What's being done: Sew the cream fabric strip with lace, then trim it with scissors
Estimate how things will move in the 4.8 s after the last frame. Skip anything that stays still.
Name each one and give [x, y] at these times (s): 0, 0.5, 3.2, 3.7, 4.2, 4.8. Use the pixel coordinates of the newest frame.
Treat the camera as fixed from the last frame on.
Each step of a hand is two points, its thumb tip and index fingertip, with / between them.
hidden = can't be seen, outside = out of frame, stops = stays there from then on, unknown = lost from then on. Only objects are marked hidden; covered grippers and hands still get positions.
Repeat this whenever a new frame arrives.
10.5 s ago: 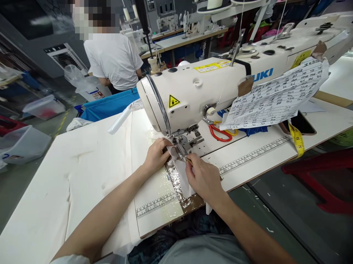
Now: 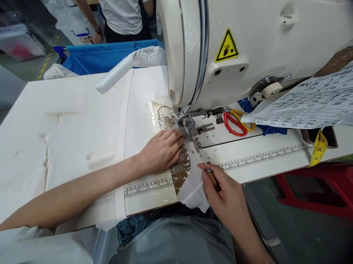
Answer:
sheer cream fabric piece: [194, 182] [191, 173] [178, 165] [176, 160] [185, 170] [180, 152]
wooden-handled awl: [210, 172] [205, 165] hidden hidden [205, 178] [194, 149]
left hand: [182, 150]/[185, 138] [180, 146]/[185, 139] [179, 133]/[179, 131] [179, 133]/[179, 131] [173, 131]/[176, 132] [181, 126]/[178, 130]
right hand: [206, 174]/[199, 167] [204, 166]/[196, 158] unknown

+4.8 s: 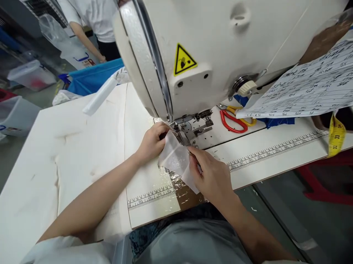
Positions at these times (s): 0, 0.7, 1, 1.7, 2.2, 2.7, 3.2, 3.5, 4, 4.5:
sheer cream fabric piece: [177, 159] [178, 157] [178, 157] [177, 156] [184, 178] [190, 182] [190, 177] [190, 173] [185, 164] [177, 160]
wooden-handled awl: [191, 154] [189, 149] [189, 148] [189, 147] [203, 190] [203, 190] [201, 177] [198, 174] [192, 169] [193, 165]
left hand: [175, 132]/[173, 137] [176, 132]/[174, 136] [177, 133]/[173, 136] [175, 132]/[172, 137] [174, 143]/[181, 142] [177, 153]/[182, 141] [180, 156]/[181, 139] [181, 161]/[184, 144] [180, 159]/[183, 143] [169, 147]/[177, 138]
right hand: [193, 156]/[188, 148] [194, 153]/[188, 147] [193, 153]/[188, 145] [192, 153]/[188, 145] [209, 194]/[200, 189] [212, 195]/[200, 183] [209, 182]/[199, 172] [206, 178]/[196, 169] [199, 172]/[190, 165] [192, 169]/[186, 162]

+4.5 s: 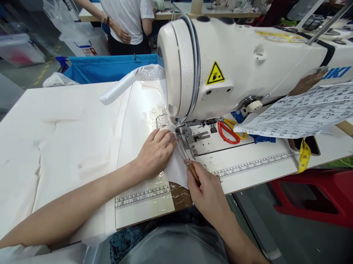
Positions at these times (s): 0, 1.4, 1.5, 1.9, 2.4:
sheer cream fabric piece: [176, 161] [166, 132] [166, 133] [165, 128] [163, 125]
wooden-handled awl: [191, 167] [217, 175] [217, 175] [208, 183] [186, 169]
left hand: [170, 148]/[178, 140] [181, 164]/[184, 149] [181, 165]/[184, 149] [180, 161]/[182, 145] [178, 153]/[179, 141]
right hand: [191, 170]/[185, 163] [213, 179]/[210, 167] [213, 179]/[211, 165] [202, 182]/[195, 173] [183, 166]/[179, 159]

